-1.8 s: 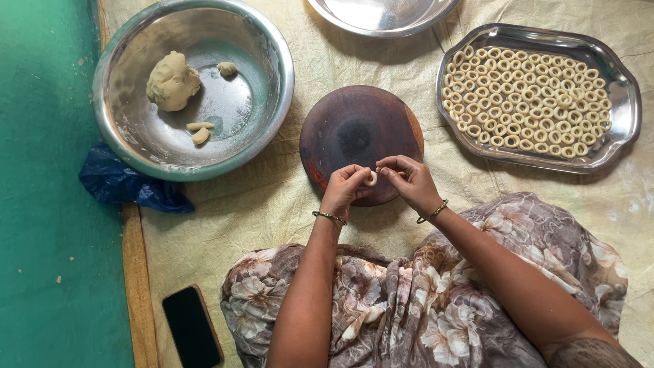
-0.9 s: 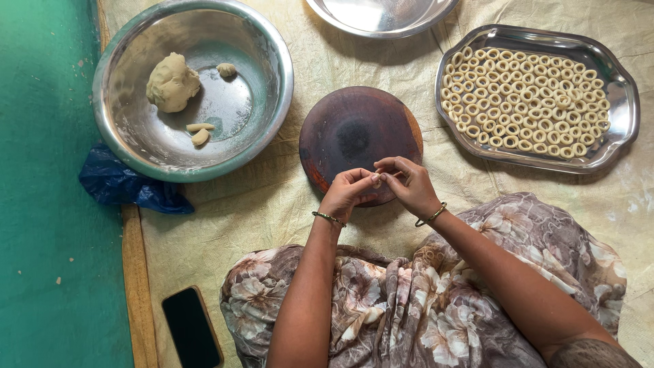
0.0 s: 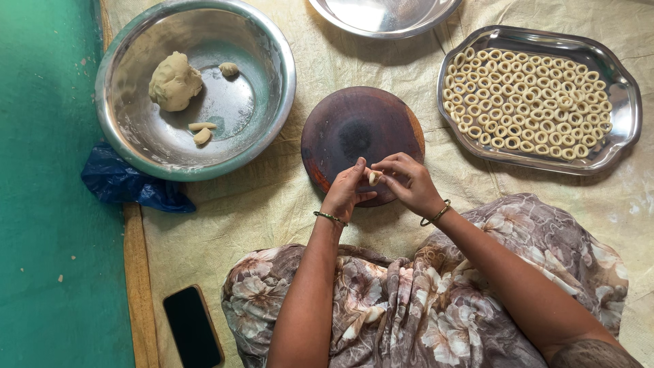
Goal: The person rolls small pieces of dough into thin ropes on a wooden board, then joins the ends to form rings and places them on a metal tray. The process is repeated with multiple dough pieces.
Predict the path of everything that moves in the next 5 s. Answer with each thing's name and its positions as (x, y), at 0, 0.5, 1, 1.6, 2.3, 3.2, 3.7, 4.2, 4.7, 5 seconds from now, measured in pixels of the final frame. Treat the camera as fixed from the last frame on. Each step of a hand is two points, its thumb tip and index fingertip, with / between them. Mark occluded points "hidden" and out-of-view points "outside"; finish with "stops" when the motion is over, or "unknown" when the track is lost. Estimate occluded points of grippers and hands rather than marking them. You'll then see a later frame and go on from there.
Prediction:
small dough ring: (374, 177) (375, 177) (386, 162) (476, 132) (470, 133) hidden hidden hidden hidden hidden
dough strip shaped into a ring: hidden hidden hidden hidden (353, 176) (370, 169) (364, 166) (357, 154) (366, 174) (371, 186)
left hand: (360, 160)/(371, 178) (361, 161)/(374, 173) (357, 160)/(361, 165) (361, 162)/(362, 165) (336, 164)/(335, 159) (362, 170)/(368, 171) (368, 169)/(363, 162) (338, 157)/(322, 143) (342, 154)/(334, 143) (341, 150)/(338, 143)
right hand: (382, 178)/(375, 168) (381, 179)/(378, 161) (392, 163)/(389, 154) (474, 130)/(477, 126) (478, 131)/(478, 129) (375, 174)/(371, 161) (392, 161)/(389, 155) (366, 144)/(374, 119) (345, 161)/(341, 131) (366, 205)/(369, 162)

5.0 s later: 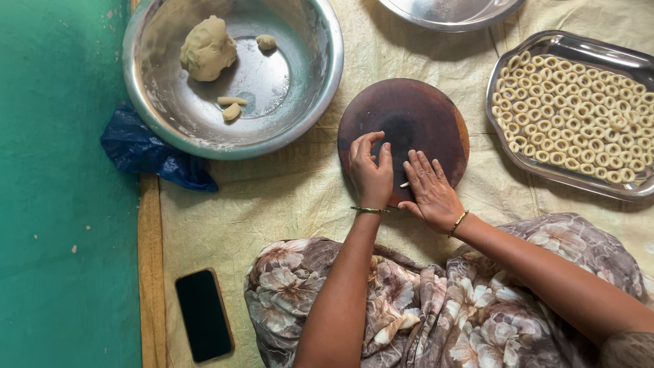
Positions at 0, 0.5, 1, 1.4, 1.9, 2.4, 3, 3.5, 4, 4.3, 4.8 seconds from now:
dough strip shaped into a ring: (407, 184) (392, 136) (402, 181) (420, 187) (403, 159) (414, 178) (421, 174) (432, 163) (432, 161) (427, 164) (424, 162)
left hand: (386, 144)/(382, 136) (383, 143)/(381, 136) (385, 145)/(384, 139) (385, 147)/(384, 141) (385, 147)/(384, 141) (396, 155)/(391, 147) (410, 176)/(407, 174) (416, 166)/(417, 156) (414, 156)/(416, 147) stops
right hand: (398, 203)/(406, 159) (375, 103)/(392, 67) (395, 200)/(402, 155) (400, 230)/(409, 185) (400, 176)/(409, 136) (421, 202)/(431, 166) (432, 178)/(434, 173) (449, 173)/(445, 160) (446, 163)/(443, 149) (439, 160)/(443, 151) (432, 164)/(431, 160)

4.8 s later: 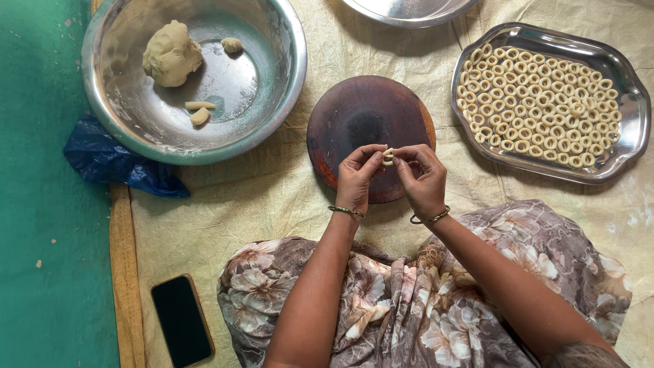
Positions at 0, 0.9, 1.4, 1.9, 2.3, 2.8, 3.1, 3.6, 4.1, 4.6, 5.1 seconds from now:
dough strip shaped into a ring: (388, 157) (388, 164) (388, 178) (385, 175) (387, 177) (382, 169) (379, 161) (381, 158) (374, 154) (375, 156) (386, 165)
left hand: (380, 154)/(383, 148) (382, 154)/(388, 152) (388, 180)/(384, 180) (385, 169)/(384, 173) (386, 169)/(383, 179) (379, 164)/(383, 168) (373, 158)/(380, 160) (376, 161)/(382, 156) (371, 159)/(376, 151) (371, 156)/(380, 153) (378, 158)/(389, 159)
right hand: (396, 159)/(395, 156) (396, 162)/(394, 158) (392, 177)/(388, 170) (391, 174)/(389, 161) (394, 175)/(390, 162) (402, 165)/(399, 152) (399, 167)/(396, 155) (395, 171)/(392, 163) (392, 174)/(389, 166) (393, 172)/(390, 165) (392, 177)/(387, 155)

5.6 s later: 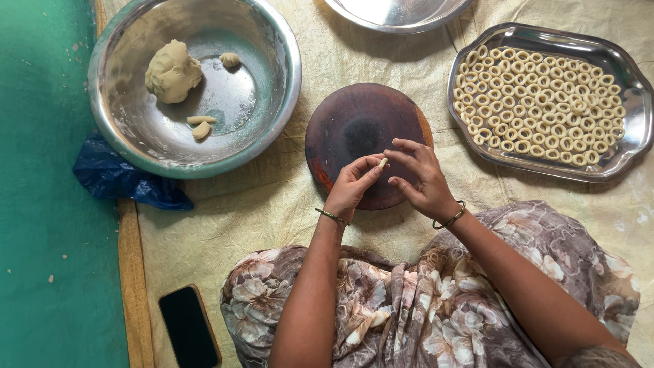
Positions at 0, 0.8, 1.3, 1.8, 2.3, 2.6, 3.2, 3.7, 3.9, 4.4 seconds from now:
right hand: (389, 182)/(385, 156) (392, 178)/(388, 168) (391, 175)/(392, 171) (387, 179)/(387, 158) (387, 176)/(388, 160) (393, 172)/(393, 160) (394, 173)/(391, 166) (394, 173)/(392, 159) (398, 170)/(394, 158) (398, 169)/(393, 161)

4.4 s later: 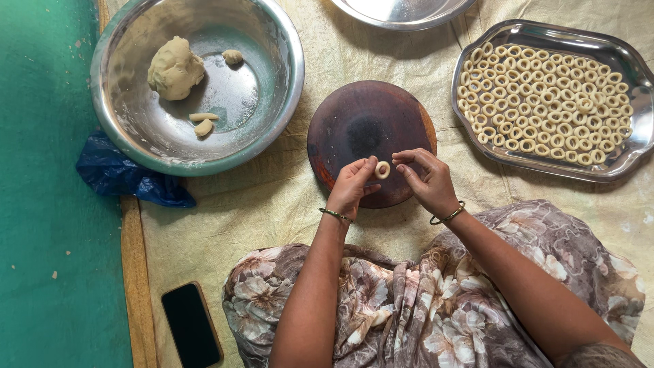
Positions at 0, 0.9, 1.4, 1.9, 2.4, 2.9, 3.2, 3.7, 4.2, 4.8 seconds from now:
dough strip shaped into a ring: (382, 170) (379, 161) (382, 168) (385, 173) (386, 176) (393, 166) (487, 121) (494, 139) (489, 143) (485, 141)
left hand: (373, 158)/(381, 169) (377, 165)/(377, 164) (375, 162)/(381, 166) (376, 162)/(385, 170) (373, 160)/(384, 174) (373, 158)/(378, 157) (366, 158)/(371, 160) stops
right hand: (400, 167)/(395, 158) (399, 168)/(394, 160) (400, 167)/(395, 159) (401, 165)/(395, 159) (393, 172)/(390, 161) (401, 166)/(401, 161) (489, 123)/(492, 118) (496, 139)/(498, 138) (491, 141)/(496, 140) (491, 137)/(479, 135)

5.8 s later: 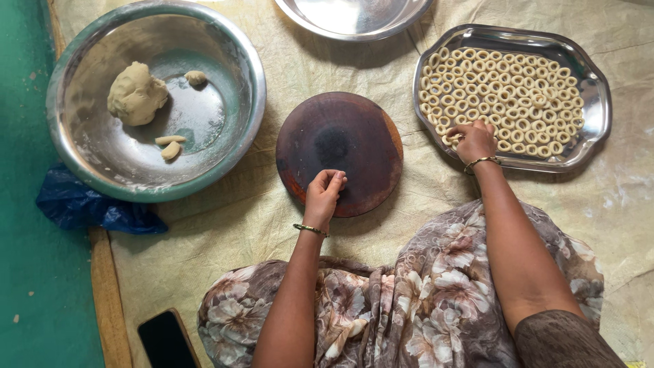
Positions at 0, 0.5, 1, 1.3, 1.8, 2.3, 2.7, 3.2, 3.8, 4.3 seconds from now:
short dough stick: (170, 139) (170, 139) (170, 139) (183, 142) (175, 115) (353, 146) (354, 165) (377, 175) (345, 130) (362, 190)
left hand: (340, 173)/(345, 176) (322, 159)/(324, 163) (330, 148)/(331, 153) (345, 148)/(334, 144) (382, 151)/(382, 153) (341, 148)/(342, 145) (322, 154)/(323, 151) (319, 152)/(320, 148) (314, 150)/(315, 147) (314, 155)/(316, 151)
right hand: (461, 140)/(450, 138) (411, 133)/(410, 129) (203, 126)/(199, 122) (191, 136)/(192, 136) (179, 121)/(180, 109) (366, 149)/(355, 139) (351, 154)/(359, 122) (351, 214)/(355, 172) (325, 90)/(339, 57) (344, 235)/(346, 191)

